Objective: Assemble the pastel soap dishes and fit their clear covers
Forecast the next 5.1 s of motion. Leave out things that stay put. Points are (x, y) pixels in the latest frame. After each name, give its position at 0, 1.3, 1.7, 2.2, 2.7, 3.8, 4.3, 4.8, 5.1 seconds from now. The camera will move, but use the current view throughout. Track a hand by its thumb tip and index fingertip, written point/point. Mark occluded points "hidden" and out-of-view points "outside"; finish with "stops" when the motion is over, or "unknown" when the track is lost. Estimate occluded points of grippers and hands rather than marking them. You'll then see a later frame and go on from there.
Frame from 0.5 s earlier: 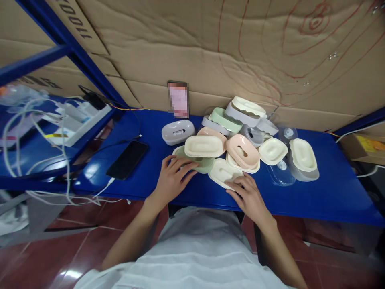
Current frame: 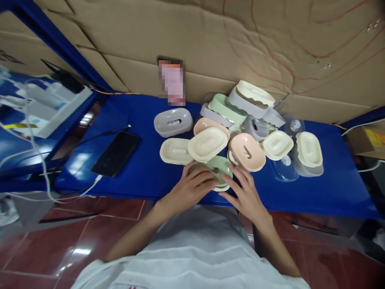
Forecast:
green soap dish: (214, 171) (211, 175) (210, 174) (210, 174) (220, 182) (217, 184) (349, 163) (321, 137) (323, 139)
clear cover: (285, 168) (285, 168) (285, 168) (285, 168) (282, 179) (219, 181) (359, 164) (326, 136) (326, 137)
cream soap dish tray: (208, 144) (194, 143) (168, 150) (159, 150) stops
pink soap dish: (247, 152) (247, 152) (248, 152) (238, 148) (231, 147) stops
cream soap dish tray: (309, 149) (309, 149) (309, 149) (309, 149) (309, 149) (309, 149) (309, 149) (309, 149) (318, 152)
left hand: (211, 185)/(218, 183) (185, 159)/(185, 155) (158, 166)/(159, 161) (182, 177)/(187, 168) (206, 195)/(209, 186) (209, 197)/(210, 171) (200, 188)/(207, 176) (192, 181)/(196, 173) (198, 185)/(204, 177)
right hand: (222, 192)/(221, 179) (219, 194)/(214, 182) (233, 181)/(235, 166) (243, 167)/(237, 157) (271, 187)/(286, 174) (221, 198)/(217, 183) (336, 171)/(365, 168) (329, 145)/(333, 139) (298, 163)/(309, 154)

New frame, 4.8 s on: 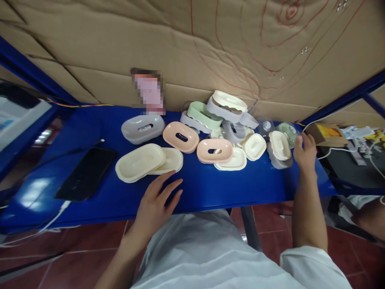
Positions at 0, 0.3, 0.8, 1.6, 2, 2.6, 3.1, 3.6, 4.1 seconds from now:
pink soap dish: (214, 150) (214, 150) (214, 150) (198, 183) stops
cream soap dish tray: (280, 145) (286, 147) (200, 187) (195, 184) hidden hidden hidden hidden hidden
grey soap dish: (143, 128) (143, 128) (143, 128) (143, 128) (143, 128) (140, 130) (116, 126) (117, 119) (117, 119)
left hand: (179, 190)/(182, 181) (185, 193)/(191, 183) (192, 201)/(195, 195) (190, 200)/(196, 189) (145, 180)/(147, 169) (145, 141)/(140, 127) (122, 131)/(115, 129) (155, 140)/(150, 126) (150, 144)/(145, 128)
right hand: (294, 140)/(297, 134) (273, 158)/(281, 149) (217, 185)/(212, 171) (209, 200)/(198, 195) (222, 188)/(215, 174) stops

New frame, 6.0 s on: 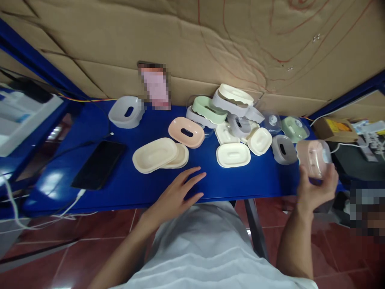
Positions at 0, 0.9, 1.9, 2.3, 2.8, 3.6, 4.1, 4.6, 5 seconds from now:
clear cover: (317, 159) (310, 155) stops
cream soap dish tray: (233, 155) (209, 162) (210, 171) hidden hidden hidden hidden hidden hidden
grey soap dish: (284, 149) (284, 149) (211, 168) (209, 171) (208, 170) (204, 180) (205, 180) (229, 183) (283, 158)
clear cover: hidden hidden hidden hidden (211, 138) (204, 176) (206, 177) (231, 181) (285, 155)
left hand: (200, 193)/(205, 174) (207, 187)/(214, 173) (198, 186)/(205, 180) (182, 173)/(185, 162) (201, 184)/(203, 172) (196, 194)/(190, 168) (198, 194)/(193, 167) (197, 194)/(198, 171) (198, 191)/(202, 179)
right hand: (295, 167)/(329, 164) (237, 172)/(236, 159) (217, 187)/(207, 179) (227, 176)/(217, 165) (206, 146)/(203, 132) (218, 190)/(208, 175) (211, 195)/(202, 183) (234, 197)/(231, 183) (275, 167)/(290, 155)

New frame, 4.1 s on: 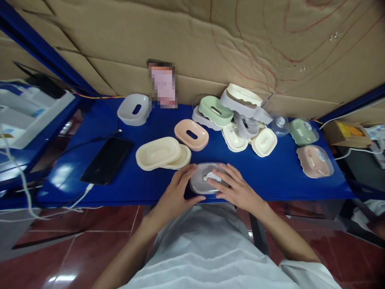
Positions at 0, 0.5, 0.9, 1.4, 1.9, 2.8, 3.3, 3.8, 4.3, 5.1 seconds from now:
grey soap dish: (209, 181) (233, 185) (290, 161) (292, 157) stops
clear cover: (211, 177) (235, 182) (292, 159) (294, 154) stops
cream soap dish tray: (264, 141) (264, 141) (264, 141) (255, 157) (213, 177) (213, 173) hidden hidden hidden hidden
grey soap dish: (247, 125) (247, 125) (247, 125) (247, 125) (246, 125) (213, 173) (205, 186) (193, 187) (204, 176) (209, 176)
clear cover: hidden hidden hidden hidden hidden hidden hidden hidden (234, 137) (210, 171)
left hand: (202, 194)/(198, 167) (201, 194)/(203, 171) (202, 191)/(206, 179) (202, 193)/(208, 182) (204, 191)/(221, 185) (201, 186)/(208, 177) (195, 198)/(199, 190) (183, 201)/(188, 191) (198, 190)/(201, 181) (203, 188)/(198, 161)
right hand: (215, 195)/(206, 183) (238, 199)/(236, 184) (281, 170)/(297, 159) (248, 174)/(243, 162) (240, 152)/(240, 137) (222, 193)/(217, 184) (229, 167)/(218, 157) (213, 145)/(209, 135) (234, 145)/(237, 131) (216, 190)/(207, 174)

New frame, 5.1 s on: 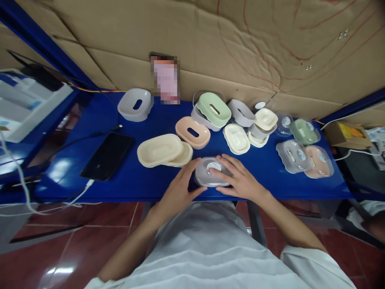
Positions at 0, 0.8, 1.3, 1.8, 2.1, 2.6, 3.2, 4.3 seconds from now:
grey soap dish: (212, 174) (320, 131) (316, 127) stops
clear cover: (213, 169) (323, 128) (318, 124) stops
cream soap dish tray: (236, 139) (236, 139) (236, 139) (236, 139) (236, 139) (226, 157) (226, 159) (222, 158)
grey soap dish: (241, 113) (241, 113) (241, 113) (241, 113) (241, 113) (242, 112) (252, 125) (222, 156)
left hand: (204, 186)/(201, 159) (203, 184)/(207, 167) (203, 184)/(208, 170) (204, 185)/(209, 173) (209, 172)/(212, 165) (222, 173)/(221, 169) (216, 168)/(227, 156) (214, 168)/(216, 165)
right hand: (217, 188)/(209, 172) (311, 137)/(330, 124) (314, 144)/(346, 132) (316, 152)/(332, 148) (257, 155)/(254, 144) (236, 135)/(236, 127) (250, 141)/(253, 130) (252, 131)/(249, 126)

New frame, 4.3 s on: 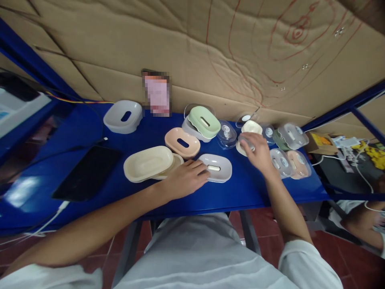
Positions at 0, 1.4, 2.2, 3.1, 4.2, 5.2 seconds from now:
grey soap dish: (214, 168) (214, 167) (210, 167) (211, 167) (211, 173) (304, 131)
clear cover: (248, 145) (216, 164) (211, 165) (212, 164) (213, 170) (306, 128)
left hand: (206, 179)/(208, 176) (204, 179)/(211, 168) (201, 179)/(208, 162) (205, 180)/(208, 162) (203, 186)/(209, 162) (203, 179)/(210, 163)
right hand: (240, 141)/(237, 136) (229, 156)/(224, 151) (213, 182)/(206, 158) (213, 182)/(208, 161) (217, 188)/(211, 165) (296, 137)/(324, 126)

